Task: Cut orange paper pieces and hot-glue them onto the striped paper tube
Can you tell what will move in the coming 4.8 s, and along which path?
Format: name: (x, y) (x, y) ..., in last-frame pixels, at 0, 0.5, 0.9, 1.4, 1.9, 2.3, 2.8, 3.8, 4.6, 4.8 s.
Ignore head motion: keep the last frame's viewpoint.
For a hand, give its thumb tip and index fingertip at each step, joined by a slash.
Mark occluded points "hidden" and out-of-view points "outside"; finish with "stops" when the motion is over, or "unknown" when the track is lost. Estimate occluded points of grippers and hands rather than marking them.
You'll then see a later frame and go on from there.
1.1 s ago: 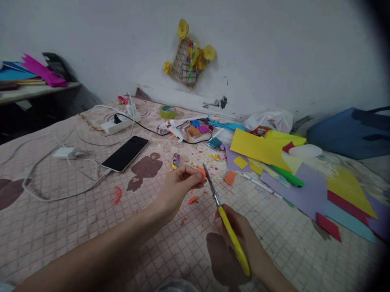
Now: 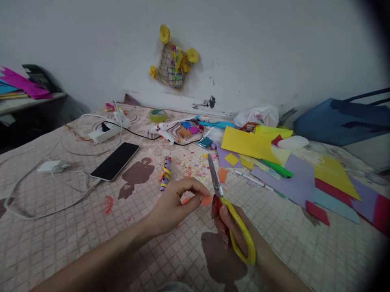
scissors with yellow and red handles: (224, 204) (219, 208) (215, 211) (214, 211) (214, 211) (213, 210) (213, 210) (229, 201) (235, 197) (235, 197)
small orange paper flower: (205, 200) (196, 184) (191, 179) (189, 181) (189, 180) (188, 180) (188, 180) (208, 210) (209, 207) (209, 205)
left hand: (206, 196)/(210, 198) (199, 182)/(197, 176) (193, 177)/(191, 179) (193, 176)/(190, 180) (192, 177)/(189, 180) (191, 177)/(189, 179) (191, 177)/(188, 180) (206, 211)/(211, 191) (214, 209)/(207, 211) (213, 205)/(207, 207)
right hand: (217, 205)/(214, 220) (208, 216)/(214, 224) (206, 221)/(211, 225) (205, 222)/(211, 224) (205, 223)/(209, 224) (204, 222)/(209, 225) (205, 222)/(211, 226) (210, 212)/(215, 210) (214, 204)/(220, 203) (213, 203)/(220, 203)

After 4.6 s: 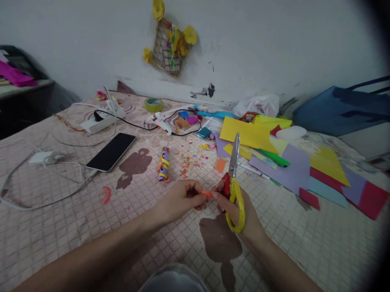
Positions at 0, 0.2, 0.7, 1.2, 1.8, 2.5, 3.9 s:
scissors with yellow and red handles: (233, 185) (233, 185) (216, 198) stops
small orange paper flower: (207, 195) (207, 193) (192, 165) (189, 164) (189, 163) (188, 162) (186, 165)
left hand: (212, 197)/(205, 199) (211, 193)/(205, 195) (193, 166)/(190, 169) (191, 164)/(189, 167) (190, 165)/(190, 167) (190, 164)/(188, 167) (189, 167)/(188, 170)
right hand: (212, 192)/(218, 191) (211, 191)/(218, 191) (207, 209)/(208, 207) (208, 211)/(209, 209) (205, 208)/(211, 210) (208, 200)/(211, 212) (211, 204)/(214, 214)

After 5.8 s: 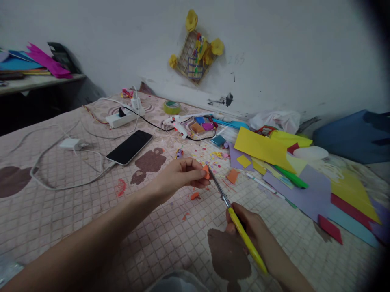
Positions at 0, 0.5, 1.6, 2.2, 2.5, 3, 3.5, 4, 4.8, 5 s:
scissors with yellow and red handles: (232, 212) (231, 213) (237, 208) (244, 191) (243, 190) (248, 190) stops
small orange paper flower: (205, 172) (203, 171) (199, 175) (200, 174) (215, 188) (221, 200) (222, 203) (225, 205) (214, 210) (213, 211)
left hand: (209, 174)/(205, 176) (207, 170)/(202, 174) (203, 175)/(198, 177) (203, 172)/(198, 176) (218, 188)/(211, 190) (226, 204)/(219, 204) (225, 204)/(219, 203) (225, 206)/(221, 203) (196, 195)/(196, 196) (195, 192)/(196, 196)
right hand: (226, 215)/(227, 225) (227, 216)/(228, 227) (231, 216)/(236, 221) (244, 198)/(248, 186) (245, 195)/(241, 187) (225, 204)/(221, 206) (223, 206)/(224, 212) (228, 200)/(225, 211) (218, 209)/(218, 216) (218, 209)/(219, 217)

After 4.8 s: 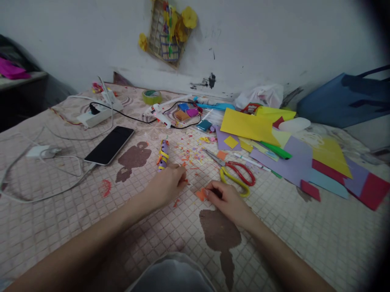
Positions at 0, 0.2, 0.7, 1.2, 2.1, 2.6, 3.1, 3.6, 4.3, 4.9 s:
small orange paper flower: (202, 194) (201, 194) (201, 194) (196, 185) stops
small orange paper flower: (184, 181) (184, 181) (184, 181) (189, 177) (203, 183) (206, 182) (205, 187) (201, 190) (195, 182) (193, 179)
left hand: (184, 182)/(184, 183) (182, 180)/(184, 183) (182, 182)/(184, 185) (188, 178)/(190, 183) (205, 183)/(203, 185) (205, 184)/(203, 186) (207, 183)/(202, 188) (196, 174)/(194, 178) (155, 152)/(155, 158) (145, 155)/(150, 156)
right hand: (206, 192)/(207, 198) (206, 192)/(207, 199) (205, 192)/(206, 198) (207, 186)/(206, 184) (206, 186)/(206, 189) (207, 183)/(208, 187) (205, 184)/(206, 191) (207, 188)/(208, 193) (198, 183)/(199, 187) (167, 126)/(169, 121)

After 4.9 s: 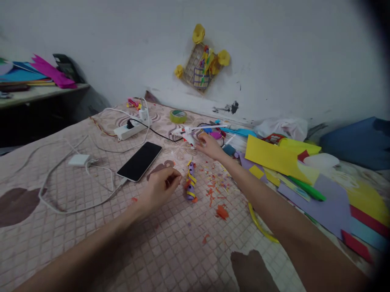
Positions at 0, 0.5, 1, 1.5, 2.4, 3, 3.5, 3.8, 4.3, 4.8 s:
small orange paper flower: (222, 211) (222, 211) (222, 211) (222, 211) (222, 211) (222, 212) (222, 200) (190, 171) (193, 179) (194, 181)
purple and yellow striped paper tube: (191, 181) (191, 181) (191, 181) (192, 182) (188, 201) stops
white hot glue gun: (190, 136) (191, 135) (237, 128) (247, 156) (244, 160) (244, 160) (243, 160) (247, 163) (237, 177) (236, 181)
left hand: (180, 179)/(182, 180) (181, 181)/(184, 183) (183, 176)/(184, 176) (194, 174)/(189, 166) (222, 207)/(221, 210) (224, 211)/(221, 212) (219, 197)/(221, 200) (191, 171)/(187, 172) (190, 179)/(193, 181) (192, 185)/(195, 185)
right hand: (195, 147)/(197, 142) (187, 141)/(190, 141) (229, 139)/(231, 145) (237, 165)/(241, 174) (237, 170)/(242, 178) (236, 170)/(244, 180) (237, 171)/(239, 178) (239, 171)/(239, 180) (233, 190)/(233, 193) (231, 193)/(227, 191)

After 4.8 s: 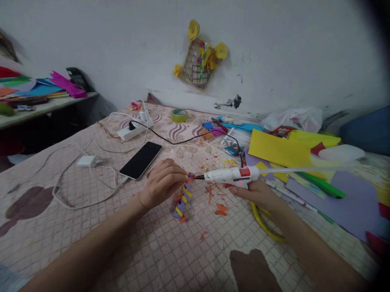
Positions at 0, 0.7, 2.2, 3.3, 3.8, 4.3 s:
white hot glue gun: (232, 176) (232, 174) (230, 176) (237, 165) stops
right hand: (228, 189)/(225, 187) (227, 187)/(225, 188) (223, 190)/(225, 194) (229, 176)/(238, 187) stops

